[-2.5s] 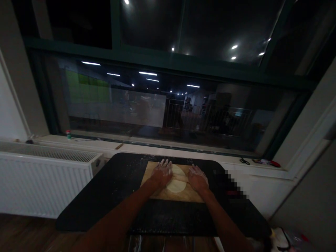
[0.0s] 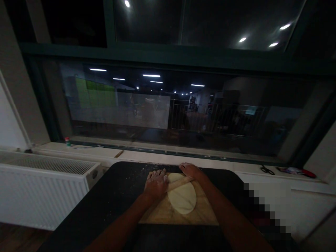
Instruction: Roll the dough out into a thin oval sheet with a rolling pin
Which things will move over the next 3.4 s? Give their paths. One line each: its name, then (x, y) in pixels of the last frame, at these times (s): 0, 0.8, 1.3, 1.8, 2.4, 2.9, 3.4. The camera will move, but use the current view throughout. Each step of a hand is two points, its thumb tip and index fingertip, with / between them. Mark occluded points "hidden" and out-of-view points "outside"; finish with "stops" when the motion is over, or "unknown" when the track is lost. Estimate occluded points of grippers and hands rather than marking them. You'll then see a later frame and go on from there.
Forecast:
wooden rolling pin: (178, 183) (186, 202) (176, 180) (180, 182) (185, 199) (173, 182) (180, 190)
oval sheet of dough: (182, 194) (181, 194) (181, 192) (181, 192) (182, 200) (181, 202) (184, 202)
left hand: (165, 180)/(168, 176) (174, 210)/(175, 192) (164, 180)/(166, 177) (169, 184)/(170, 178) (174, 212)/(175, 194) (159, 186)/(163, 179) (171, 197)/(172, 184)
right hand: (182, 165)/(182, 166) (202, 206)/(199, 192) unknown

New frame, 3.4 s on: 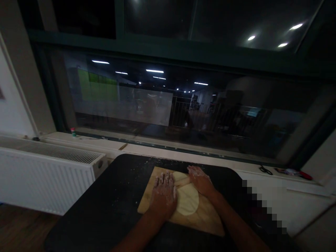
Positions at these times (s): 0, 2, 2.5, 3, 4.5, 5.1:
wooden rolling pin: (182, 183) (184, 197) (186, 181) (188, 185) (188, 189) (184, 211)
left hand: (174, 189)/(175, 177) (167, 199)/(173, 190) (176, 171)/(178, 165) (177, 178)/(177, 168) (177, 181)/(179, 173) (169, 208)/(177, 196)
right hand: (190, 173)/(187, 171) (200, 209)/(194, 198) (197, 172)/(196, 171) unknown

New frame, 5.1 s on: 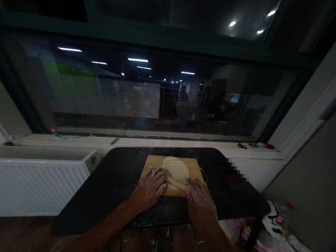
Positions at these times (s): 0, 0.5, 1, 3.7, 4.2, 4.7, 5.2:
wooden rolling pin: (177, 184) (180, 172) (180, 184) (176, 163) (181, 173) (171, 158) (172, 159)
left hand: (164, 184)/(170, 174) (170, 166)/(170, 156) (165, 187)/(172, 175) (166, 161)/(165, 155) (171, 184)/(173, 169) (162, 154)/(161, 154) (162, 156)/(162, 154)
right hand: (188, 192)/(183, 181) (189, 162)/(188, 157) (192, 185)/(190, 177) (183, 155)/(180, 155) (192, 176)/(188, 166) unknown

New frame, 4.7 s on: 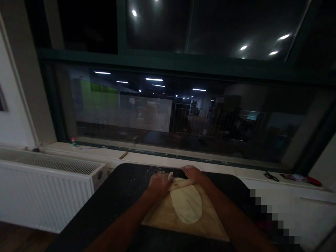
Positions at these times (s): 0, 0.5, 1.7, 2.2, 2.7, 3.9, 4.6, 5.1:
wooden rolling pin: (182, 183) (182, 185) (184, 185) (184, 182) (188, 203) (186, 189) (190, 211) (189, 189)
left hand: (171, 178)/(170, 177) (171, 180)/(171, 177) (175, 179)/(174, 179) (172, 176)/(172, 175) (172, 205)/(178, 195) (174, 184)/(176, 176) (175, 211)/(180, 196) (178, 181)/(178, 171)

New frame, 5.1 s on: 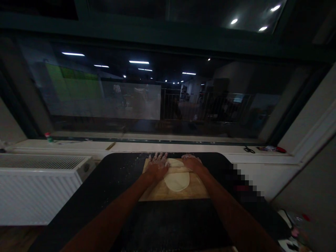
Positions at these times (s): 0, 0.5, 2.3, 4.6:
wooden rolling pin: (178, 169) (178, 177) (179, 171) (179, 170)
left hand: (167, 164)/(167, 155) (167, 175)/(171, 166) (169, 167)/(169, 159) (169, 173)/(170, 165)
right hand: (183, 157)/(182, 159) (188, 170)/(188, 164) (189, 165)/(188, 162) (191, 167)/(186, 165)

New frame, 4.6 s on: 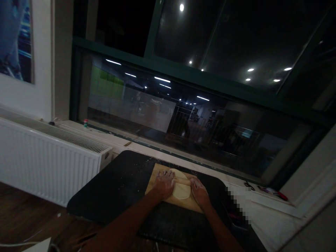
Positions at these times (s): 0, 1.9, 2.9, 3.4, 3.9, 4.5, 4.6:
wooden rolling pin: (182, 181) (181, 188) (183, 185) (178, 177) (181, 185) (181, 191) (181, 190)
oval sheet of dough: (181, 185) (178, 194) (179, 189) (175, 190) (179, 188) stops
left hand: (174, 180)/(176, 174) (171, 182)/(173, 177) (174, 182)/(175, 174) (171, 167)/(169, 165) (171, 181)/(175, 175) (172, 194)/(176, 184) (172, 192)/(176, 183)
right hand: (193, 181)/(189, 179) (194, 190)/(190, 186) (191, 177)/(190, 178) (184, 166)/(187, 168) (191, 182)/(189, 178) (191, 191)/(188, 184) (191, 188)/(188, 182)

